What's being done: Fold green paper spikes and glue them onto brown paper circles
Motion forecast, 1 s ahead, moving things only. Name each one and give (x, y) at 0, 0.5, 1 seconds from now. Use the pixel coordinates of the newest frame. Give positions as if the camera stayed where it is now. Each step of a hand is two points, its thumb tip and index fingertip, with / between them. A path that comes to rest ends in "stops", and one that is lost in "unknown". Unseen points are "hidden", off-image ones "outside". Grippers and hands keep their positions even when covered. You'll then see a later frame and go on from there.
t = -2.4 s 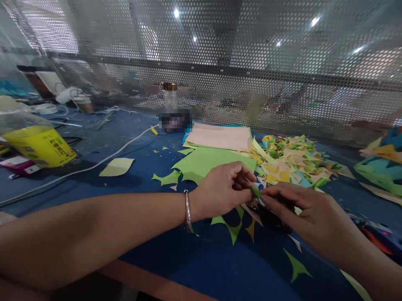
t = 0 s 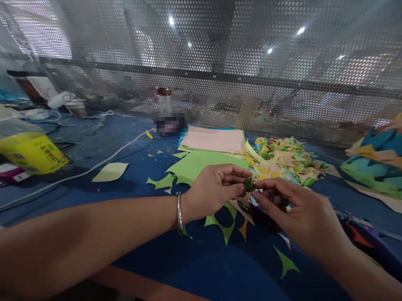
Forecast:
left hand: (250, 192)/(252, 178) (248, 195)/(244, 173) (245, 193)/(241, 172)

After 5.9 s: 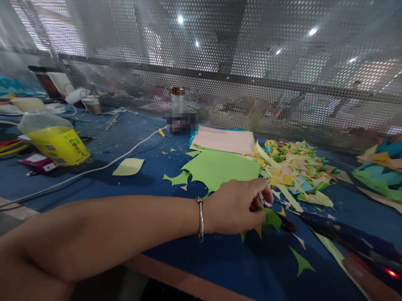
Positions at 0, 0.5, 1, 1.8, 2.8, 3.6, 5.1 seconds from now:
small folded green paper spike: (272, 219) (271, 199) (271, 198) (265, 185) (280, 187) hidden hidden
dark thread snips: (285, 223) (285, 223) (285, 223) (285, 223) (285, 223) (261, 208) (268, 198)
left hand: (264, 219)/(269, 207) (263, 200)/(259, 195) (263, 200)/(259, 195) (268, 195)/(258, 189) (231, 174)/(232, 174) (232, 185)/(231, 180) (217, 175)/(216, 178)

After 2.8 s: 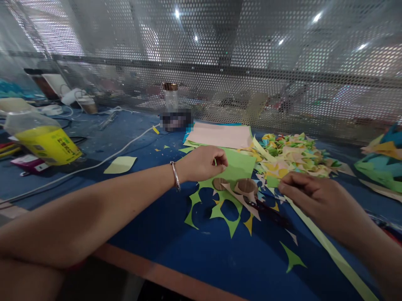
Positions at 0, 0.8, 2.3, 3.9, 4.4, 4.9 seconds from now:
dark thread snips: (270, 212) (252, 203) (260, 193) (282, 189) (281, 184) (276, 186)
pale yellow-green paper piece: (120, 165) (120, 165) (120, 165) (122, 166) (118, 166) (207, 157)
left hand: (223, 170)/(225, 170) (223, 181)/(223, 176) (208, 171)/(208, 174) (117, 164)/(124, 164) (122, 162)/(128, 163) (212, 170)/(212, 165)
right hand: (276, 185)/(285, 198) (260, 207)/(266, 212) (266, 202)/(272, 207) (276, 184)/(277, 192) (275, 182)/(276, 191) (272, 183)/(273, 189)

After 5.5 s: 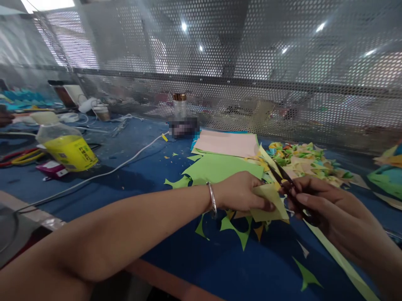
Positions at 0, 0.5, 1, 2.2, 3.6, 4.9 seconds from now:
dark thread snips: (290, 191) (341, 183) (294, 175) (292, 182) (289, 179) (278, 187)
pale yellow-green paper piece: (270, 204) (254, 199) (265, 178) (265, 186) (256, 169) (256, 171)
left hand: (277, 214)/(267, 210) (266, 209)/(257, 206) (277, 184)/(264, 186) (273, 194)/(266, 193) (268, 184)/(263, 180) (285, 189)/(266, 184)
right hand: (290, 195)/(287, 193) (323, 177)/(338, 179) (272, 182)/(276, 180) (276, 181)/(278, 191) (289, 181)/(277, 188) (280, 187)/(275, 199)

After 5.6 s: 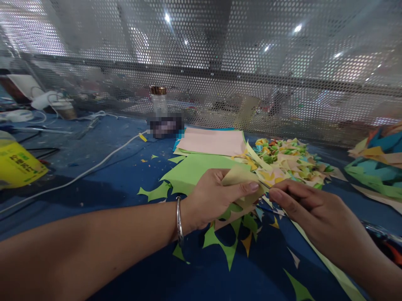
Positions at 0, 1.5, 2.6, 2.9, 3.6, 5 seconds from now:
pale yellow-green paper piece: (242, 181) (248, 191) (251, 200) (251, 201) (254, 201) (257, 207)
left hand: (272, 189)/(257, 195) (272, 189)/(256, 196) (281, 201)/(253, 203) (282, 202)/(255, 205) (272, 196)/(260, 200) (279, 207)/(254, 208)
right hand: (268, 194)/(265, 205) (268, 193)/(271, 211) (266, 196)/(271, 214) stops

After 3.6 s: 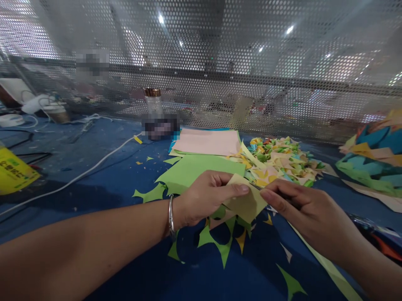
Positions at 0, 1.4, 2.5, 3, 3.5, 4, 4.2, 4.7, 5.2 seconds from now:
pale yellow-green paper piece: (246, 199) (249, 205) (251, 208) (252, 208) (254, 210) (255, 213) (256, 214) (255, 215) (255, 218)
left hand: (262, 194)/(252, 198) (269, 204)/(246, 206) (268, 205)/(247, 210) (262, 195)/(245, 206) (267, 198)/(244, 207) (267, 202)/(246, 210) (267, 207)/(247, 210) (272, 212)/(246, 211) (274, 215)/(248, 213)

